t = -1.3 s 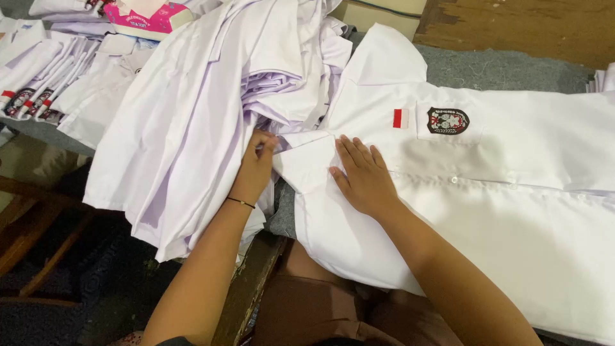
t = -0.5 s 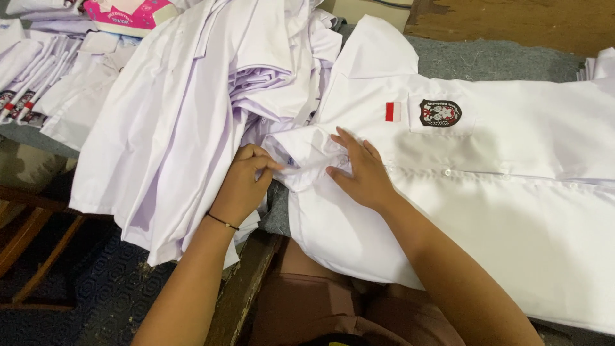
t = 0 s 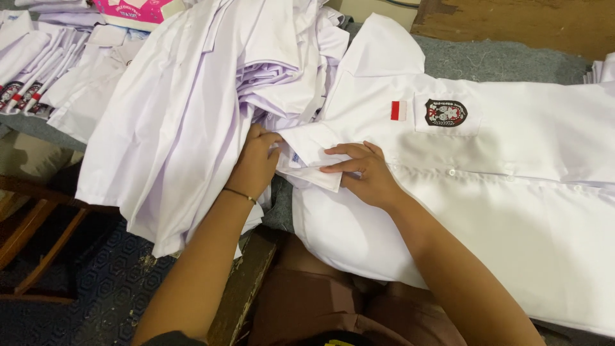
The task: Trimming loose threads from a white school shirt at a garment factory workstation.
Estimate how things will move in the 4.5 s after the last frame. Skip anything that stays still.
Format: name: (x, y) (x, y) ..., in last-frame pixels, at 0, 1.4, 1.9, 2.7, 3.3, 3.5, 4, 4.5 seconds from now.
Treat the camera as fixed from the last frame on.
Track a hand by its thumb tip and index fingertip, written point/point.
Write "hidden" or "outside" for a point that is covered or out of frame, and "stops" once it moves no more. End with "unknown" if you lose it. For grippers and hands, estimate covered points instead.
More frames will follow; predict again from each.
left hand: (278, 148)/(280, 143) (281, 163)/(282, 142) (279, 137)/(273, 131) (263, 132)/(265, 135) (292, 203)/(295, 198) (296, 205)/(299, 200) (303, 210)/(305, 178) (283, 209)/(293, 179)
right hand: (342, 178)/(324, 171) (338, 176)/(325, 169) (340, 176)/(325, 167) (345, 177)/(328, 166) (338, 175)/(325, 162) (341, 173)/(336, 146) (385, 173)/(388, 149) (433, 191)/(435, 169)

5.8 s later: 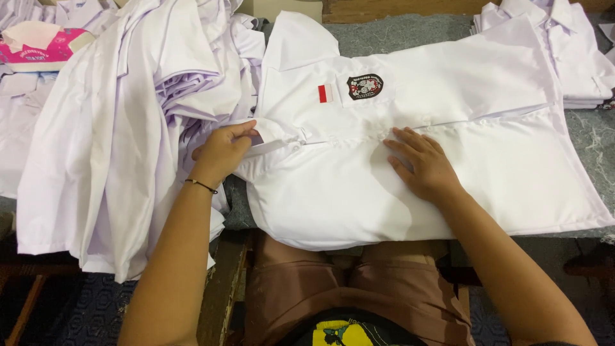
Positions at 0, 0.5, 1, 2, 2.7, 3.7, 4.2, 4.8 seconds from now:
left hand: (246, 145)/(257, 123) (235, 127)/(224, 100) (274, 155)/(270, 131) (284, 172)/(287, 166) (284, 152)/(274, 131) (280, 143)/(279, 144) (283, 144)/(274, 136) (282, 144)/(270, 130)
right hand: (393, 159)/(386, 145) (393, 157)/(388, 145) (390, 157)/(388, 143) (294, 139)/(292, 125) (295, 134)/(300, 135) (292, 144)/(291, 142) stops

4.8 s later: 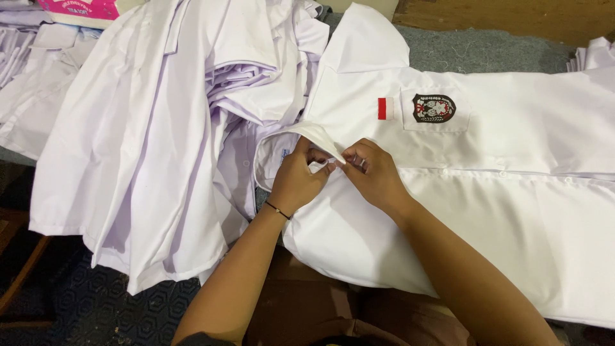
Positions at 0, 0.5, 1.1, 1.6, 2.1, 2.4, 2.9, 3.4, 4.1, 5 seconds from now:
left hand: (333, 165)/(320, 145) (329, 165)/(321, 139) (322, 156)/(305, 136) (326, 165)/(331, 129) (325, 165)/(325, 164) (324, 166)/(327, 163) (323, 165)/(329, 165) (324, 164)/(331, 163) (329, 163)/(333, 159) (329, 158)/(329, 163)

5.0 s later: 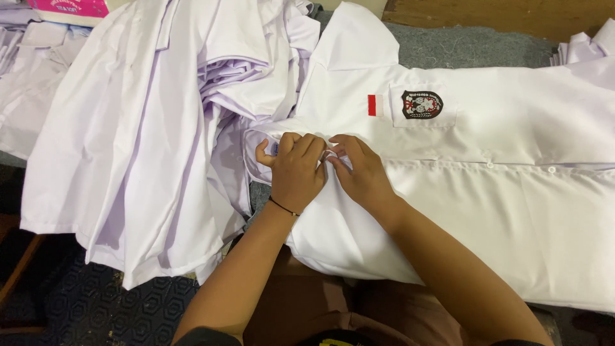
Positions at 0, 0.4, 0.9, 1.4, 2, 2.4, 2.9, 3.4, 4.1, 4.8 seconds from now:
left hand: (321, 150)/(322, 155) (317, 150)/(322, 160) (319, 151)/(325, 156) (314, 157)/(322, 160) (303, 166)/(313, 164) (315, 167)/(318, 157) (317, 166)/(319, 158) (316, 166)/(317, 161) (310, 163)/(310, 163) (360, 155)/(369, 148)
right hand: (332, 156)/(335, 149) (332, 158)/(335, 140) (333, 159)/(332, 148) (332, 163)/(329, 154) (332, 162)/(328, 157) (330, 161)/(329, 157) (334, 162)/(333, 159) (334, 161)/(332, 158) (346, 158)/(343, 152) (398, 166)/(394, 154)

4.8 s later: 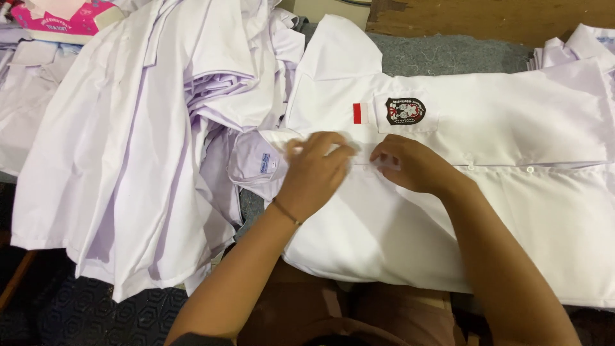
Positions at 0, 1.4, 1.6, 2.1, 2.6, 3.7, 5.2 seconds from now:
left hand: (343, 163)/(352, 155) (361, 167)/(361, 167) (363, 161)/(361, 164) (362, 155)/(361, 160) (363, 162)/(361, 162) (365, 172)/(365, 163) (367, 164)/(365, 165)
right hand: (383, 171)/(378, 160) (373, 177)/(373, 173) (372, 177)/(374, 171) (372, 172)/(374, 166) (368, 174)/(371, 166) (370, 168)/(378, 167) (374, 169)/(378, 170)

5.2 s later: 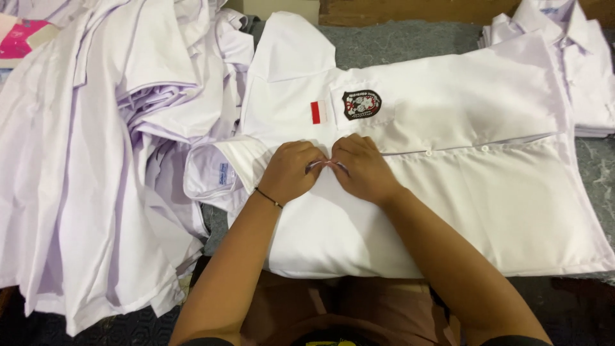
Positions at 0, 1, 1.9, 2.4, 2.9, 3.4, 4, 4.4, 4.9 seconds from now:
left hand: (324, 162)/(322, 163) (325, 161)/(326, 150) (323, 160)/(322, 157) (321, 160)/(324, 162) (324, 159)/(325, 163) (326, 162)/(324, 162) (325, 168)/(323, 164) (311, 165)/(310, 154) (323, 171)/(326, 160)
right hand: (333, 166)/(337, 166) (333, 162)/(335, 164) (332, 160)/(335, 163) (332, 163)/(333, 162) (333, 162)/(336, 161) (329, 161)/(334, 162) (330, 168)/(335, 170) (373, 170)/(359, 159) (394, 162)/(392, 156)

